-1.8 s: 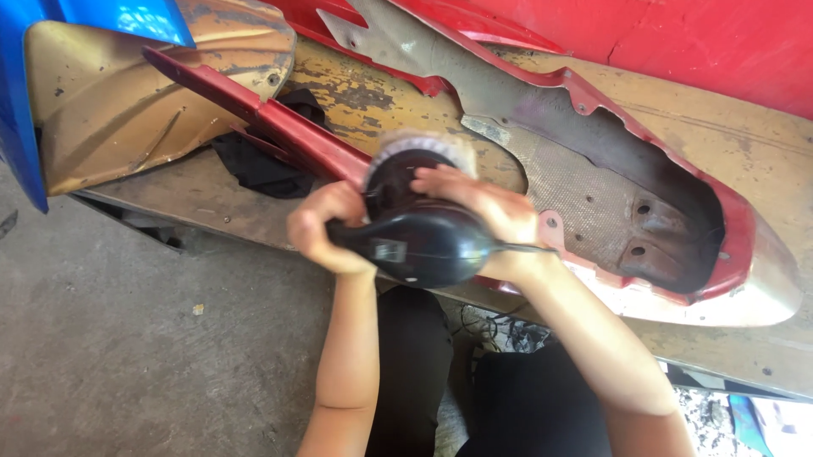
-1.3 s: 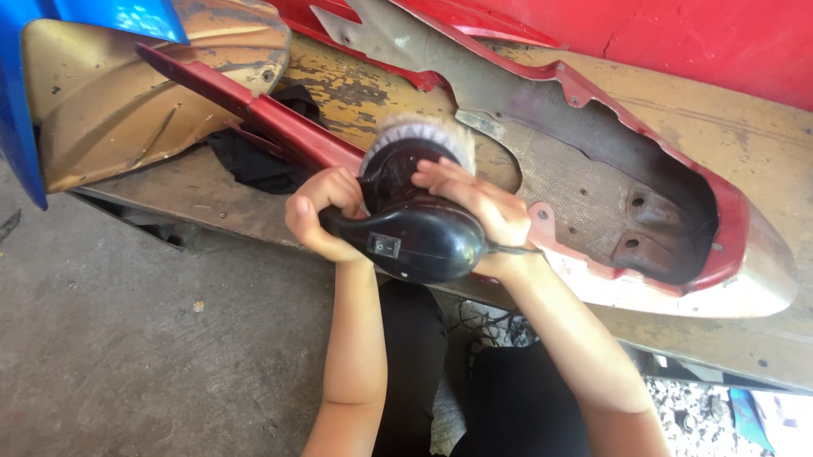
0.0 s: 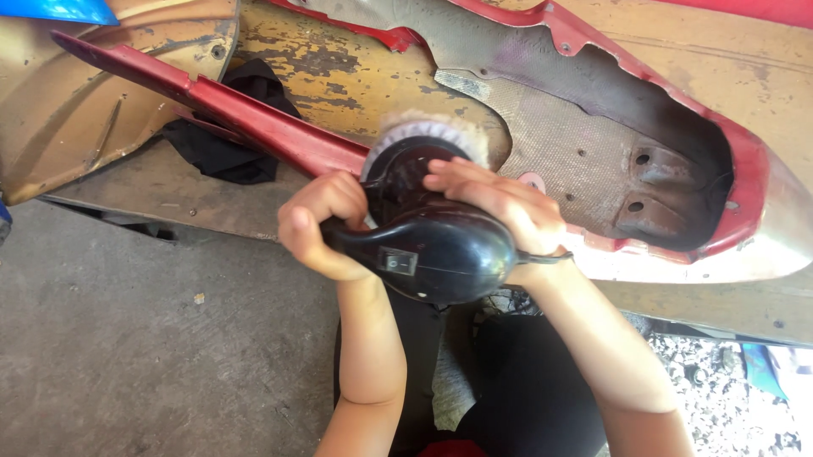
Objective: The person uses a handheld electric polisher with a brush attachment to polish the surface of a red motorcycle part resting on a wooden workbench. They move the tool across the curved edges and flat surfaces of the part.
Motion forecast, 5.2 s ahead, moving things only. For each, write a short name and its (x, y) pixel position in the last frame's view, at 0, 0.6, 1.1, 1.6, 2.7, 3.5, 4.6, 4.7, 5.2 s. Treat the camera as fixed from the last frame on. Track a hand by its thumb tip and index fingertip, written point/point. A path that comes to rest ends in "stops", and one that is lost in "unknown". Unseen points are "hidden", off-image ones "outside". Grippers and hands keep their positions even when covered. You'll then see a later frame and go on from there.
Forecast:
black handheld electric polisher: (429, 232) (442, 229) (446, 233) (454, 240) (440, 245) (502, 273) (602, 219) (621, 241) (641, 253)
left hand: (293, 211)/(350, 228) (314, 200)/(361, 224) (316, 207)/(363, 231) (319, 218)/(372, 236) (296, 222)/(355, 242) (381, 225)/(408, 249) (575, 132)/(543, 177) (569, 148)/(543, 195) (621, 192)/(592, 213)
right hand: (437, 221)/(453, 184) (455, 218)/(469, 183) (458, 228)/(470, 187) (465, 234)/(478, 192) (456, 259)/(467, 201) (524, 255)/(535, 216) (560, 249)/(634, 184) (568, 276)/(643, 189) (587, 279)/(665, 207)

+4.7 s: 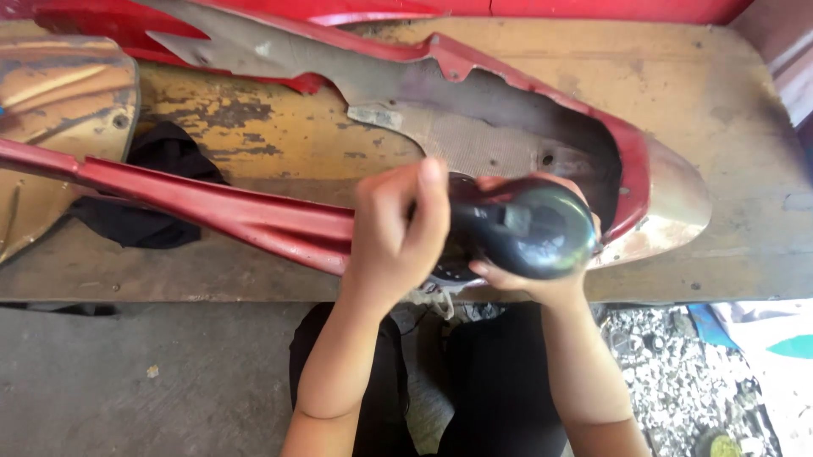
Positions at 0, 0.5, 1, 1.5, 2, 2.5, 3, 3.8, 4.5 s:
black handheld electric polisher: (506, 231) (531, 237) (524, 235) (519, 219) (551, 229) (570, 245) (568, 254) (548, 235) (509, 263)
left hand: (432, 161)/(428, 204) (489, 189)/(477, 211) (481, 189)/(461, 217) (462, 179)/(450, 207) (516, 194)/(499, 211) (533, 207)/(513, 223) (534, 215)/(510, 232) (508, 193)/(491, 210) (465, 208)/(438, 231)
right hand: (475, 271)/(523, 179) (502, 269)/(552, 191) (484, 278)/(514, 197) (481, 259)/(519, 183) (516, 263)/(554, 192) (533, 276)/(569, 210) (529, 284)/(573, 220) (507, 269)/(552, 197) (482, 285)/(517, 231)

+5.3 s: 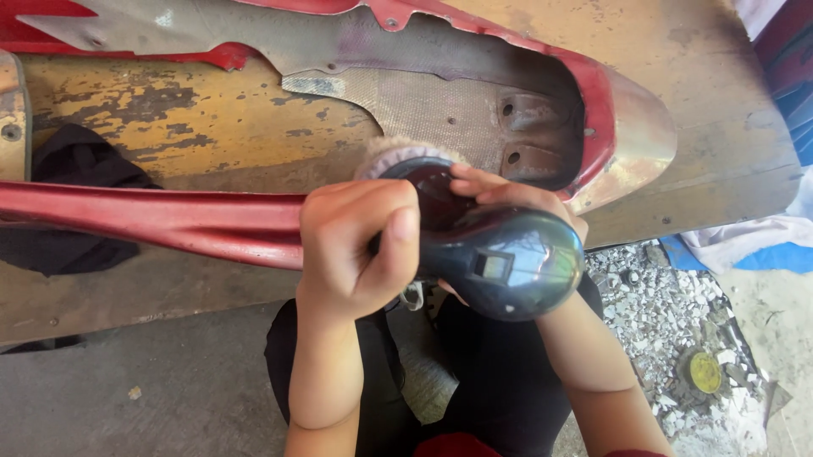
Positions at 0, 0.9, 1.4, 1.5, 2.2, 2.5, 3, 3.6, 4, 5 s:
black handheld electric polisher: (473, 246) (444, 251) (470, 228) (479, 243) (535, 252) (528, 238) (527, 193) (534, 205) (560, 253) (585, 209)
left hand: (417, 207)/(387, 236) (361, 214)/(358, 241) (383, 191)/(381, 224) (398, 201)/(390, 233) (489, 227)/(457, 251) (470, 210)/(450, 242) (472, 116)/(444, 181) (477, 159)/(455, 206) (504, 211)/(475, 245) (546, 131)/(510, 178)
right hand: (449, 261)/(484, 202) (469, 227)/(462, 207) (492, 211)/(483, 185) (490, 223)/(487, 200) (543, 234)/(542, 212) (531, 221)/(534, 196) (496, 240)/(513, 145) (531, 211)/(539, 168) (553, 238)/(557, 207) (533, 250)/(579, 167)

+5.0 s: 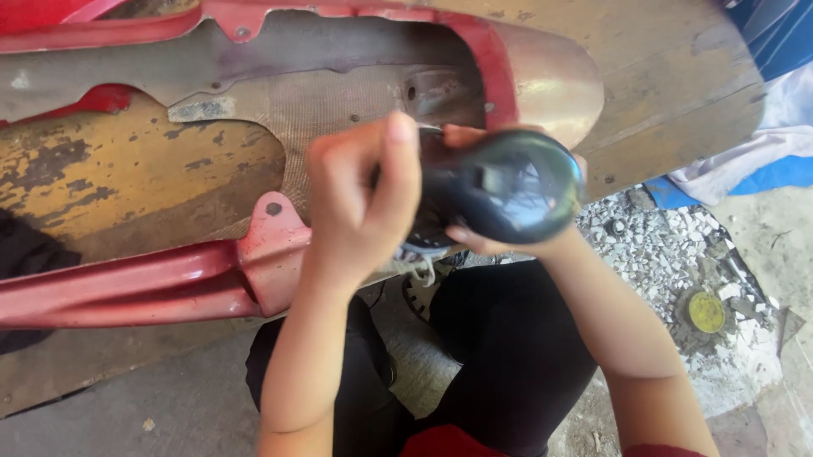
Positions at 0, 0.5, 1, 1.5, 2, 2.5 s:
black handheld electric polisher: (480, 188) (492, 194) (524, 189) (553, 194) (575, 202) (568, 208)
left hand: (399, 118)/(386, 173) (425, 141)/(422, 173) (464, 136)/(449, 170) (496, 151)/(481, 179) (525, 162)/(502, 185) (518, 170)/(498, 190)
right hand: (451, 237)/(475, 142) (462, 241)/(495, 148) (487, 233)/(526, 143) (513, 228)/(569, 152) (536, 231)/(589, 163) (535, 226)/(582, 170)

